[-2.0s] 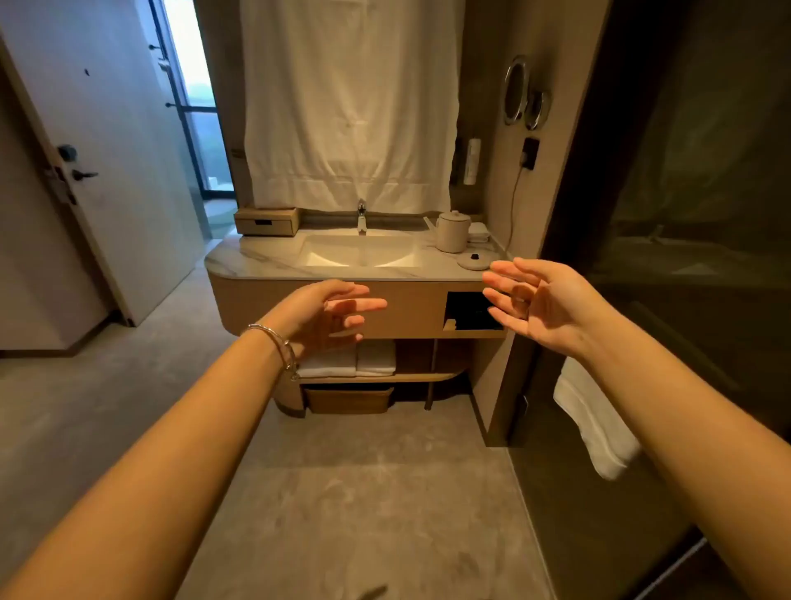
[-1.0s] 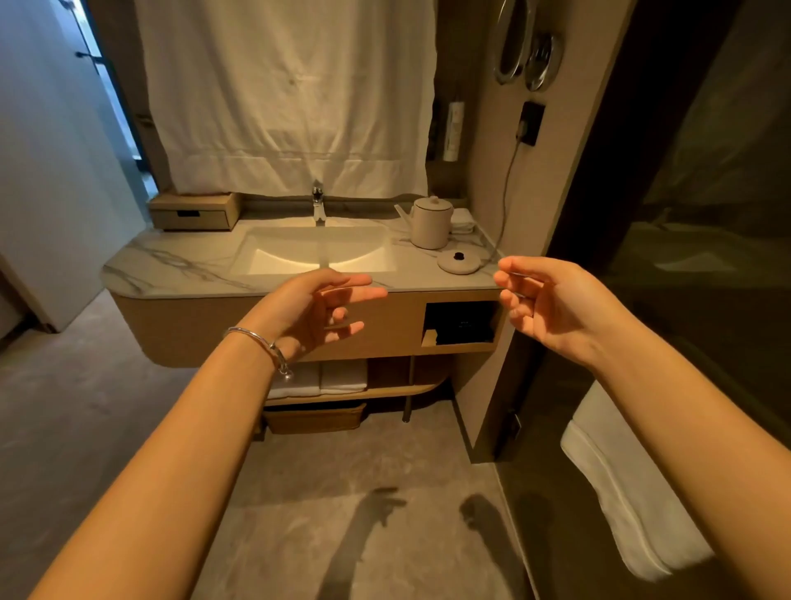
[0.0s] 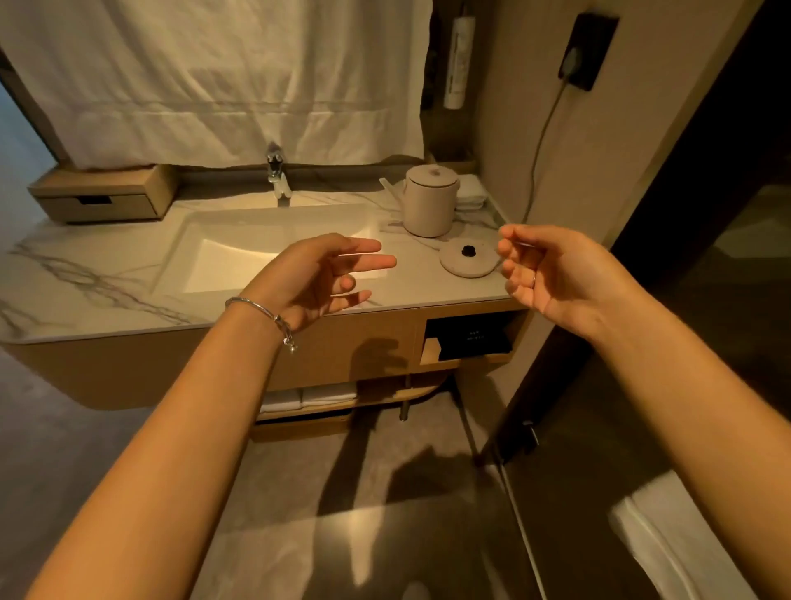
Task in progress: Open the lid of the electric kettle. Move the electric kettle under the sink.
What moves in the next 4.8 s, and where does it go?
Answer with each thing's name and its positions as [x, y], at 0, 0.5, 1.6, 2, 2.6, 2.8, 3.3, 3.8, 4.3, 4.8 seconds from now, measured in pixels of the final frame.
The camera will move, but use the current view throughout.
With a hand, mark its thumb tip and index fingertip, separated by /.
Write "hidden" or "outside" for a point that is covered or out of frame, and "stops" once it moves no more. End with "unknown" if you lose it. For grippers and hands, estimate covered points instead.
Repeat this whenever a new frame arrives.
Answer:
round beige kettle lid with knob: [433, 176] [433, 176] [433, 176] [433, 176] [430, 169] [429, 171] [448, 143] [475, 197] [475, 214] [464, 197]
left hand: [360, 242]/[383, 249] [385, 189]/[401, 195] [384, 134]/[394, 133] [376, 155]/[378, 153] [385, 180]/[392, 178] [384, 180]/[394, 180] [382, 175]/[395, 180] [387, 174]/[396, 182] stops
right hand: [506, 231]/[496, 231] [494, 180]/[488, 179] [477, 120]/[473, 115] [467, 122]/[462, 115] [430, 168]/[432, 161] [424, 169]/[426, 164] [448, 147]/[452, 141] [472, 201]/[477, 196] [471, 219]/[476, 217] [460, 181]/[455, 184]

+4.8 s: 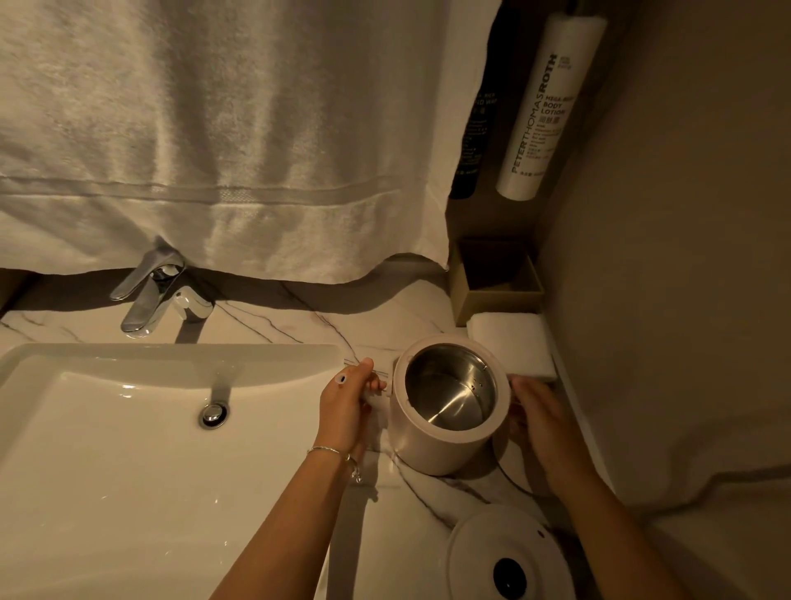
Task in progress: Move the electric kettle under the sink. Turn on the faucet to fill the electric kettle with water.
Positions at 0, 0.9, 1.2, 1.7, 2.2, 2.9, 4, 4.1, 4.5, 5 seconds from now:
beige electric kettle: [446, 405] [421, 417] [424, 416] [422, 423] [276, 445] [43, 530] [117, 402] [116, 399] [108, 387] [113, 371]
left hand: [368, 360]/[382, 386] [344, 345]/[358, 355] [380, 312]/[388, 316] [398, 343]/[394, 362] [211, 350]/[210, 372] outside [130, 306]/[155, 273] [129, 304]/[156, 271] [124, 302]/[154, 273] [125, 289]/[153, 264]
right hand: [513, 382]/[502, 378] [477, 388]/[460, 384] [477, 383]/[481, 362] [466, 385]/[468, 375] [277, 377]/[275, 383] outside/[2, 458] [103, 330]/[105, 346] [103, 323]/[105, 342] [91, 310]/[99, 331] [99, 293]/[103, 315]

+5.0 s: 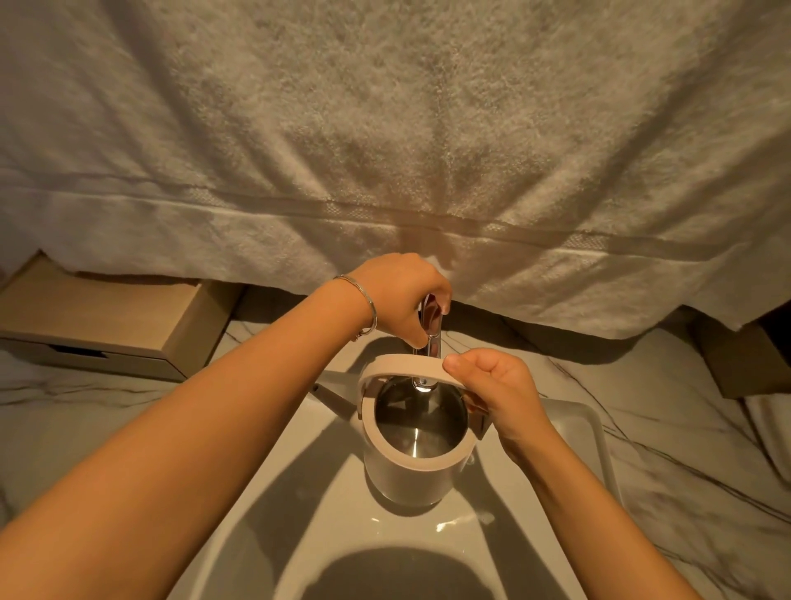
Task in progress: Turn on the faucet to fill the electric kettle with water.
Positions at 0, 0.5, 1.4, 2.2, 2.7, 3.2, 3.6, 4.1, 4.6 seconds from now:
beige electric kettle: [417, 433] [416, 436] [414, 438] [413, 454] stops
left hand: [429, 337]/[446, 306] [430, 333]/[449, 304] [393, 343]/[381, 378] [401, 353]/[385, 387] stops
right hand: [445, 355]/[436, 378] [446, 360]/[440, 384] [447, 357]/[441, 383] [437, 370]/[433, 392] stops

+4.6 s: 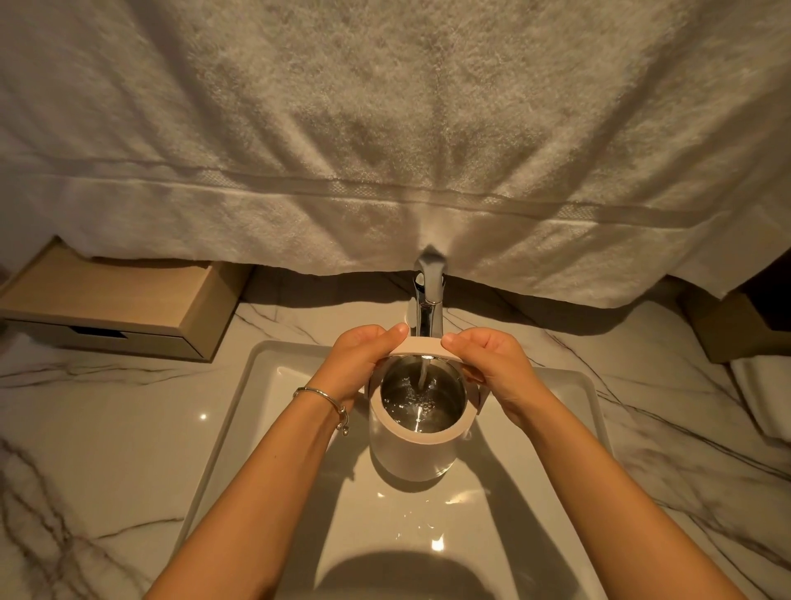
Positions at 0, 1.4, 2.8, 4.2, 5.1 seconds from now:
right hand: [438, 335]/[437, 357] [446, 336]/[454, 364] [443, 332]/[455, 359] [445, 336]/[455, 362] [443, 338]/[446, 360]

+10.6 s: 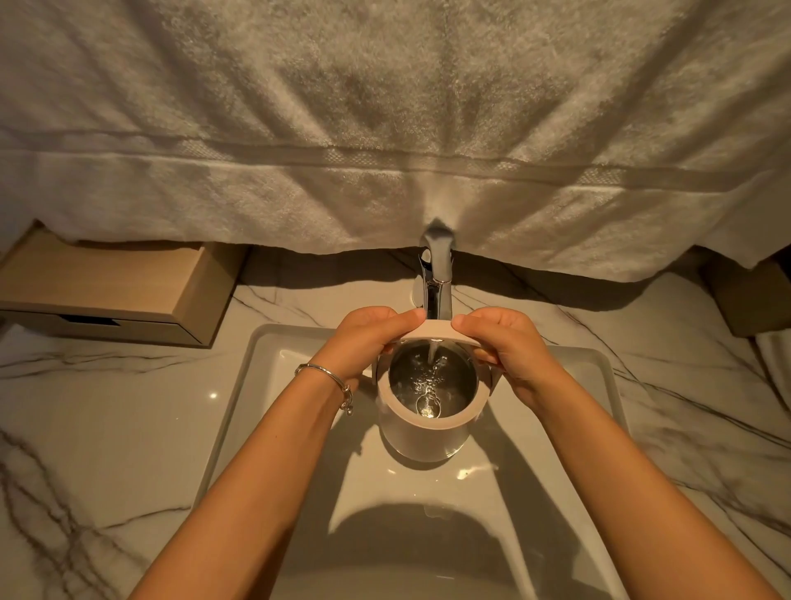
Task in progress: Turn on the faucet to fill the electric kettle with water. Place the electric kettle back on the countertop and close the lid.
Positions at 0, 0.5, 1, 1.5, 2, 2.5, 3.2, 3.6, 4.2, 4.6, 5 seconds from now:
beige electric kettle: [431, 393] [434, 394] [435, 393] [431, 391] [431, 390] [432, 388] [432, 386] [431, 388] [436, 400] [473, 457] outside
left hand: [424, 307]/[402, 338] [430, 302]/[415, 333] [453, 263]/[446, 285] [452, 264]/[444, 299] [451, 262]/[438, 306] [449, 263]/[438, 305] [451, 262]/[436, 301] [449, 264]/[437, 302] [423, 299]/[411, 344] [475, 341]/[449, 383] [731, 447]/[652, 506]
right hand: [447, 315]/[451, 337] [451, 315]/[455, 337] [452, 314]/[458, 335] [452, 311]/[458, 335] [451, 310]/[456, 335] [453, 309]/[462, 336] [452, 308]/[459, 330] [451, 308]/[460, 331] [458, 325]/[469, 349] [508, 363]/[520, 397] [788, 490]/outside

